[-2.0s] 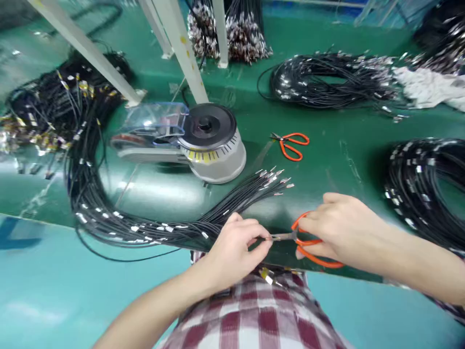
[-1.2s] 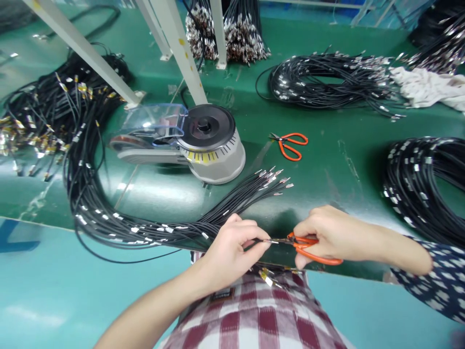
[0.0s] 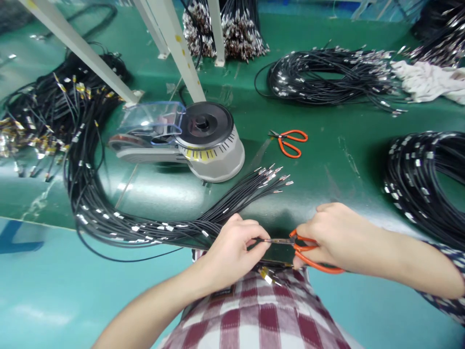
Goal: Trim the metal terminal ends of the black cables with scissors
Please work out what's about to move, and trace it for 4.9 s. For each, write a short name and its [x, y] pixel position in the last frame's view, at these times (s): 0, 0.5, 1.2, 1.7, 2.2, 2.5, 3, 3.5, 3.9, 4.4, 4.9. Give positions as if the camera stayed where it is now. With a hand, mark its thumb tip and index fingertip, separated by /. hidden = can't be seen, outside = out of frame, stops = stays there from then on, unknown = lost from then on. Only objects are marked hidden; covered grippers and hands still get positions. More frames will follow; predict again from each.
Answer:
large orange-handled scissors: [304, 247] [304, 245] [321, 224] [333, 205] [342, 190] [347, 182] stops
black cable with metal terminal: [262, 240] [260, 240] [263, 235] [237, 199] [242, 205] [248, 211] [237, 217] [232, 221] [234, 210] [227, 215] [226, 217]
left hand: [266, 241]/[268, 251] [267, 241]/[269, 250] [269, 236]/[272, 242] [241, 201]/[244, 195] [247, 203]/[247, 209] [252, 207]/[253, 213] [240, 213]/[243, 218] [230, 201]/[226, 215] [229, 207]/[236, 210] [229, 213]/[242, 220] [229, 214]/[240, 219]
right hand: [293, 253]/[319, 251] [293, 255]/[320, 255] [301, 225]/[313, 238] unknown

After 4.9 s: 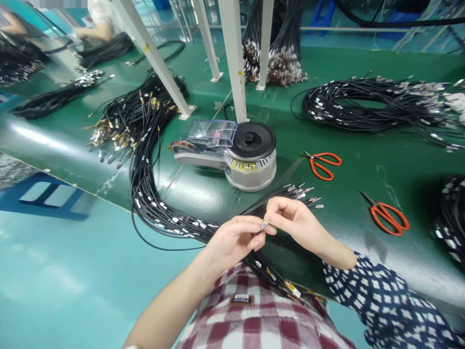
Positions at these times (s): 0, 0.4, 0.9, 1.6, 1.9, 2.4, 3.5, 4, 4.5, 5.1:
large orange-handled scissors: [386, 215] [386, 215] [381, 219] [342, 259] [326, 266] [328, 278] [325, 281] stops
black cable with metal terminal: [262, 227] [267, 219] [273, 222] [283, 252] [280, 259] [278, 263] stops
left hand: [264, 225]/[273, 232] [269, 219]/[265, 218] [279, 225]/[279, 223] [286, 254]/[292, 255] [284, 261]/[288, 263] [283, 265]/[287, 267] [282, 263]/[287, 267] [282, 265]/[286, 270] stops
right hand: [265, 216]/[275, 223] [274, 205]/[283, 217] [385, 223]/[383, 217] [332, 273]/[329, 263] [327, 279]/[328, 265] [326, 271]/[352, 282] [321, 272]/[343, 283] [327, 279]/[348, 292] [320, 279]/[346, 288] [320, 277]/[341, 286]

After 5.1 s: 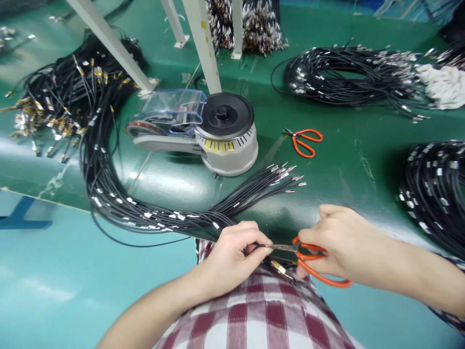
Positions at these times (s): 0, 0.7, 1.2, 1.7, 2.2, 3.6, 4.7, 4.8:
large orange-handled scissors: [307, 255] [307, 254] [306, 254] [319, 228] [304, 229] [311, 255] stops
black cable with metal terminal: [263, 245] [263, 244] [263, 245] [267, 241] [271, 235] [269, 252] stops
left hand: [267, 246]/[271, 251] [269, 243]/[272, 248] [268, 245]/[271, 251] [269, 242]/[272, 248] [273, 239]/[277, 240] [268, 248]/[274, 251] stops
right hand: [303, 250]/[323, 255] [302, 249]/[322, 252] [305, 253]/[327, 259] [296, 250]/[316, 252] [279, 238]/[290, 235] [308, 247]/[328, 257] [306, 261]/[329, 270] [303, 261]/[329, 267]

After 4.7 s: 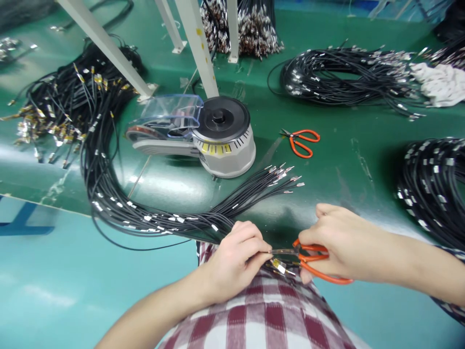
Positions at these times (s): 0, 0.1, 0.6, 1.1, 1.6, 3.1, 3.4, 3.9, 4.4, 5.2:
large orange-handled scissors: [308, 257] [308, 257] [330, 207] [355, 187] [359, 185] stops
black cable with metal terminal: [267, 252] [267, 252] [264, 236] [243, 208] [231, 213] [239, 209] [236, 207] [269, 214] stops
small yellow tape piece: hidden hidden hidden hidden hidden [255, 205] [249, 209] [316, 174] [316, 175] [312, 179]
left hand: [269, 251]/[272, 254] [269, 251]/[271, 254] [265, 238]/[266, 240] [241, 213]/[249, 215] [234, 213]/[239, 223] [246, 211]/[240, 205] [242, 212]/[241, 202] [263, 215]/[268, 208] [241, 185]/[244, 188] [263, 185]/[267, 177]
right hand: [304, 261]/[328, 270] [301, 261]/[327, 266] [320, 199]/[315, 219] [355, 177]/[350, 181] [221, 140]/[227, 158] [256, 204]/[258, 211] [247, 212]/[251, 216] [318, 172]/[318, 175] [316, 175]/[317, 178] [314, 178]/[314, 181]

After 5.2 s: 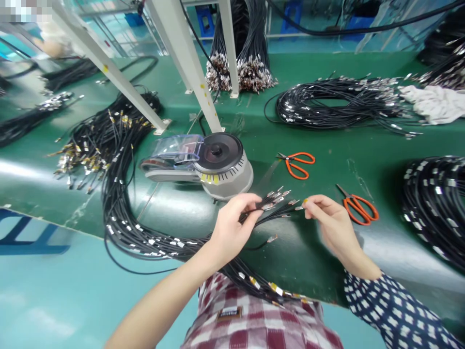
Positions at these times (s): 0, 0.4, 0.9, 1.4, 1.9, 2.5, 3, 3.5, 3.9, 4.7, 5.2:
black cable with metal terminal: [254, 207] [243, 213] [240, 215] [264, 217] hidden hidden hidden hidden hidden hidden hidden
black cable with metal terminal: hidden hidden hidden hidden hidden hidden [262, 200] [251, 198] [253, 200] hidden hidden
small yellow tape piece: [304, 203] [272, 217] [260, 211] [311, 197] [311, 199] [312, 199] [312, 202] [306, 201] [317, 199] [319, 201] [310, 203]
left hand: [256, 210]/[259, 203] [245, 222]/[247, 210] [244, 224]/[244, 211] [265, 221]/[272, 223] [265, 205]/[271, 202] [268, 207]/[270, 207] [263, 204]/[263, 200] [255, 206]/[257, 193] [254, 202]/[251, 193] [278, 209]/[284, 207] [279, 212]/[275, 216]
right hand: [306, 202]/[307, 204] [272, 217]/[274, 218] [259, 210]/[263, 212] [312, 197]/[314, 199] [312, 199]/[312, 201] [312, 200]/[312, 202] [311, 199]/[311, 203] [306, 201]/[307, 204] [317, 200]/[319, 201] [318, 201]/[319, 203] [309, 205]/[310, 207]

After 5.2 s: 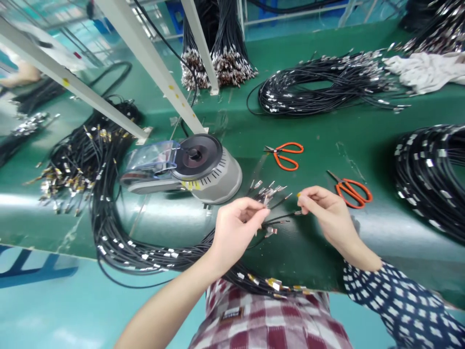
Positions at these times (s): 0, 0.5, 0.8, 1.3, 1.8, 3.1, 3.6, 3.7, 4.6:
black cable with metal terminal: [263, 207] [250, 206] [241, 206] [232, 202] [232, 200] [259, 210] [216, 217] [212, 225] [229, 255]
small yellow tape piece: [299, 195] [263, 191] [296, 175] [287, 183] [288, 180] [263, 202] [211, 205] [203, 202] [261, 228]
left hand: [268, 209]/[265, 213] [257, 211]/[251, 202] [245, 212]/[245, 210] [237, 208]/[237, 207] [239, 203]/[237, 203] [264, 210]/[258, 214] [223, 214]/[221, 222] [217, 221]/[215, 229] [231, 255]/[235, 260]
right hand: [299, 197]/[300, 198] [258, 199]/[263, 193] [292, 179]/[296, 174] [286, 184]/[289, 172] [292, 183]/[289, 178] [263, 212]/[270, 191] [208, 198]/[210, 190] [200, 188]/[202, 187] [246, 206]/[256, 214]

